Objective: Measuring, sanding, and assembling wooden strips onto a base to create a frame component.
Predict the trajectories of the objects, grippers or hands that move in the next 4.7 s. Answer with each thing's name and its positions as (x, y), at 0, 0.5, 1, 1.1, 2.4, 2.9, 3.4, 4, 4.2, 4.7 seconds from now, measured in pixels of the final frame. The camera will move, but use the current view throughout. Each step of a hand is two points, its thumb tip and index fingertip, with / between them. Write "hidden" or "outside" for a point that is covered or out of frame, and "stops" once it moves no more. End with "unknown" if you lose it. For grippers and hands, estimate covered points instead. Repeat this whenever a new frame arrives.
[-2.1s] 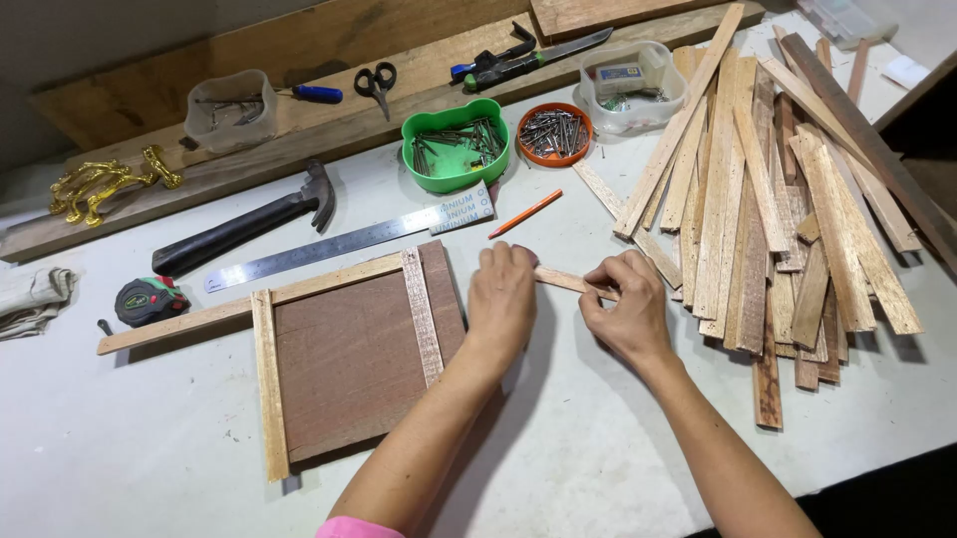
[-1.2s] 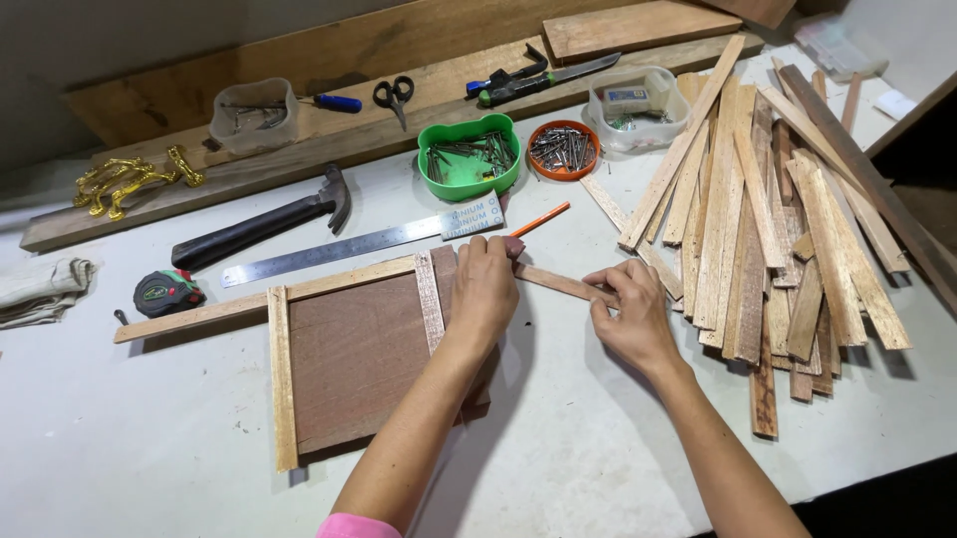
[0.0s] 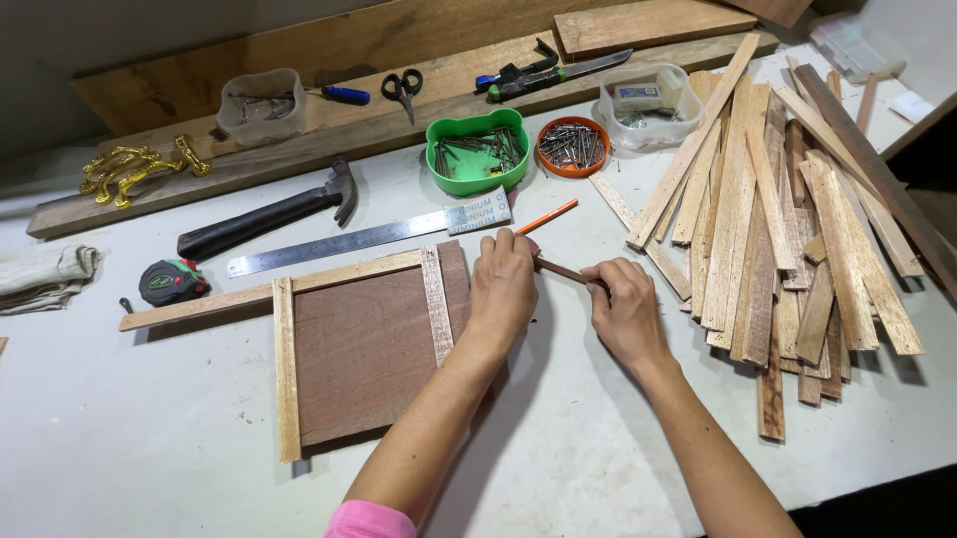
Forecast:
short light wooden strip: (556, 269) (548, 264) (565, 273) (543, 268) (567, 272) (558, 269) (580, 282) stops
maroon sandpaper roll: (529, 250) (587, 269) (560, 259) (587, 271) (548, 255) (527, 247) (549, 285) (546, 285) (592, 262) (539, 300)
left hand: (514, 270)/(523, 252) (578, 289)/(582, 278) (548, 276)/(555, 261) (570, 286)/(579, 271) (535, 271)/(541, 262) (524, 263)/(522, 249) (556, 278)/(525, 245) (524, 322)/(527, 320) stops
right hand: (593, 284)/(587, 277) (606, 293)/(597, 278) (612, 293)/(599, 285) (612, 297)/(600, 284) (613, 291)/(602, 287) (616, 290)/(595, 280) (575, 298)/(569, 262) (567, 302)/(563, 272) (620, 281)/(610, 255) (574, 326)/(542, 289)

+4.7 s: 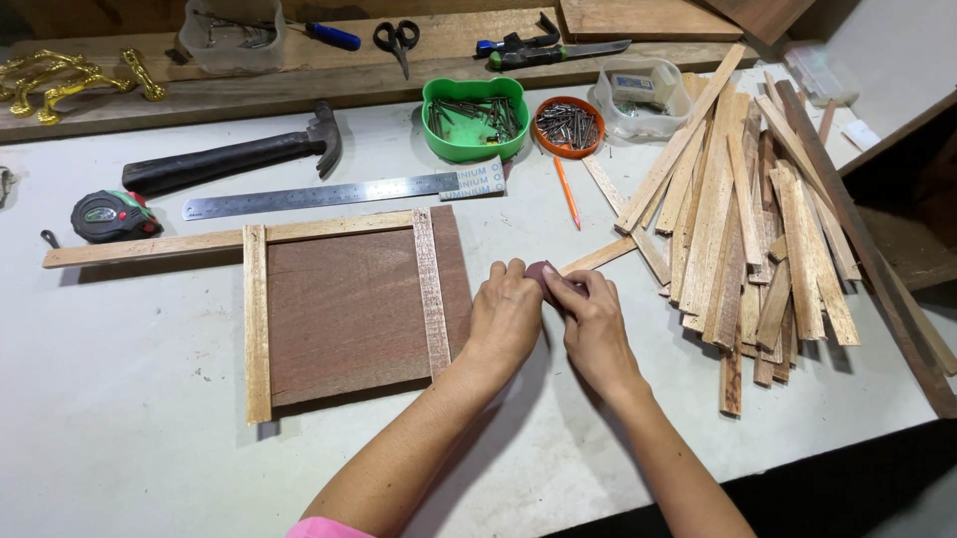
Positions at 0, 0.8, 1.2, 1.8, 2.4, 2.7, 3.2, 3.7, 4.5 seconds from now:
short light wooden strip: (577, 267) (581, 267) (575, 271) (571, 271) (549, 287) (537, 284) (432, 305) (204, 378) outside
maroon sandpaper roll: (544, 279) (550, 281) (613, 244) (575, 312) (575, 333) stops
left hand: (519, 301)/(523, 298) (519, 305)/(521, 301) (516, 306)/(517, 305) (511, 305)/(516, 302) (498, 310)/(510, 299) (482, 307)/(499, 297) (389, 346)/(390, 333) (143, 440)/(154, 422) outside
right hand: (568, 309)/(543, 269) (562, 304)/(553, 271) (627, 264)/(622, 238) (586, 316)/(573, 289) (570, 287)/(559, 275) (557, 288)/(546, 273) (456, 316)/(429, 298) (228, 384)/(169, 389) outside

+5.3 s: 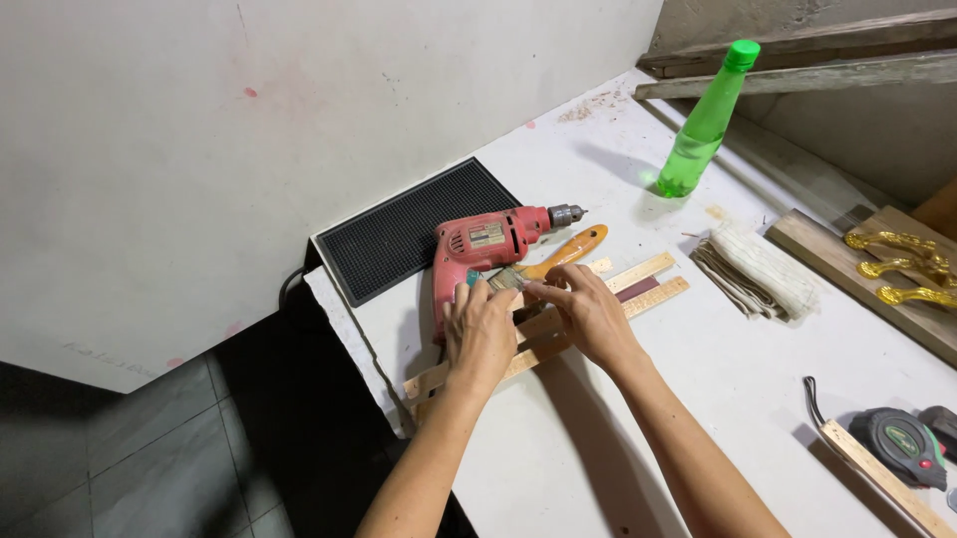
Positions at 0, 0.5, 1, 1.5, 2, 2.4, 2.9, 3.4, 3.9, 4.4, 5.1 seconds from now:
short light wooden strip: (538, 288) (529, 283) (526, 286) (515, 282) stops
left hand: (506, 312)/(513, 292) (502, 297)/(508, 278) (509, 300)/(510, 280) (571, 346)/(576, 327) (677, 464)/(689, 438) outside outside outside outside outside outside
right hand: (567, 311)/(526, 286) (550, 294)/(520, 271) (562, 297)/(529, 270) (599, 350)/(587, 317) (709, 487)/(705, 435) outside outside outside outside outside outside

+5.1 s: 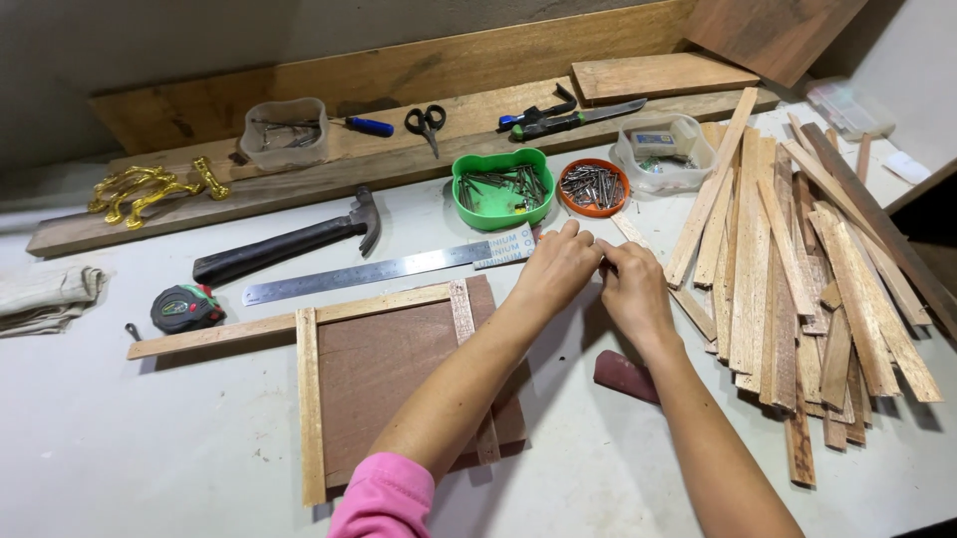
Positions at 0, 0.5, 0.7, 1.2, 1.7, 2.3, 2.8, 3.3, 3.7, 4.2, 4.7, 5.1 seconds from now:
orange pencil: (603, 259) (454, 309) (372, 346) (245, 417) (216, 450) stops
partial frame of wooden strips: (383, 302) (383, 302) (383, 302) (383, 302) (383, 302) (393, 290) (385, 278) (373, 272) (379, 266) (376, 272) (371, 275) (385, 269)
brown square plywood base: (404, 381) (404, 381) (404, 381) (404, 381) (404, 381) (416, 370) (411, 349) (404, 336) (410, 328) stops
left hand: (585, 258)/(588, 256) (426, 330)/(434, 319) (349, 382)/(348, 364) (200, 453)/(206, 444) (219, 448)/(224, 429) (386, 472)/(386, 444) (368, 435)/(380, 411) (363, 422)/(371, 399) (337, 390)/(308, 363) (324, 383)/(303, 361) (318, 378)/(299, 354) (327, 362)/(313, 341)
right hand: (611, 268)/(600, 241) (452, 336)/(436, 305) (365, 377)/(348, 353) (260, 424)/(209, 407) (249, 435)/(206, 410) (431, 479)/(412, 413) (424, 440)/(411, 390) (415, 426)/(401, 379) (446, 369)/(455, 329) (459, 355)/(469, 315) (473, 348)/(480, 305) (475, 351)/(484, 309)

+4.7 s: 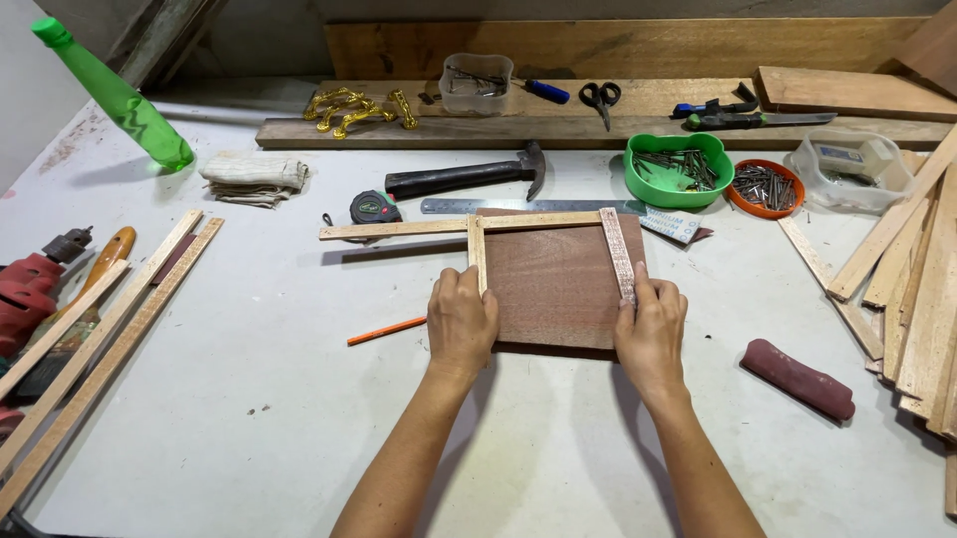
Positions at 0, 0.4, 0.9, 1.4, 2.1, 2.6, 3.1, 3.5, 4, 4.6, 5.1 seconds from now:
short light wooden strip: (58, 332) (58, 332) (58, 332) (58, 332) (58, 332) (58, 332) (76, 338) (104, 317) (245, 281) (474, 292) (567, 321)
partial frame of wooden strips: (541, 220) (554, 218) (557, 218) (564, 215) stops
left hand: (485, 294)/(473, 270) (489, 286)/(480, 265) (492, 287)/(482, 268) (413, 312)/(409, 294) (145, 376)/(140, 362) outside/(1, 371) outside/(3, 367) (17, 360)/(27, 335) (166, 321)/(194, 292) (416, 311)/(446, 292) (532, 333)/(553, 316)
right hand: (626, 304)/(642, 266) (626, 307)/(642, 271) (621, 307)/(634, 273) (458, 328)/(452, 294) (169, 381)/(141, 365) (41, 362)/(3, 358) (58, 334)/(19, 335) (61, 316)/(31, 318) (230, 278)/(191, 281) (483, 305)/(456, 283) (584, 334)/(568, 312)

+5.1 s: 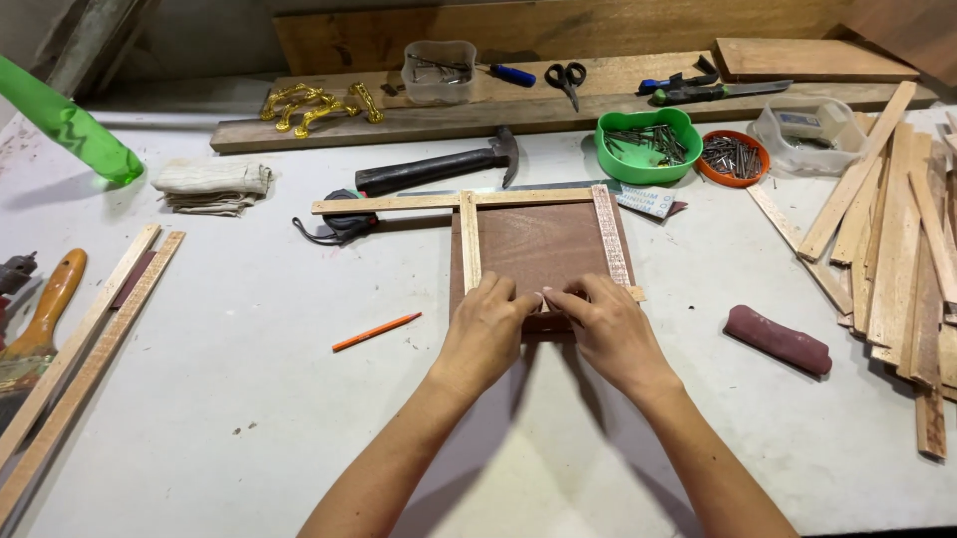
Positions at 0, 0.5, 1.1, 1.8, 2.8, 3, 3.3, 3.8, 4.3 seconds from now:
left hand: (514, 317)/(534, 298) (514, 319)/(528, 296) (509, 330)/(519, 296) (516, 336)/(520, 284) (525, 275)/(496, 245) (516, 267)/(479, 238) (511, 272)/(477, 238) (502, 258)/(469, 224) (496, 252)/(465, 222)
right hand: (565, 314)/(548, 293) (568, 325)/(557, 295) (568, 340)/(558, 290) (570, 343)/(559, 283) (609, 273)/(636, 239) (607, 271)/(636, 234) (606, 265)/(636, 239) (600, 252)/(624, 227) (591, 237)/(607, 211)

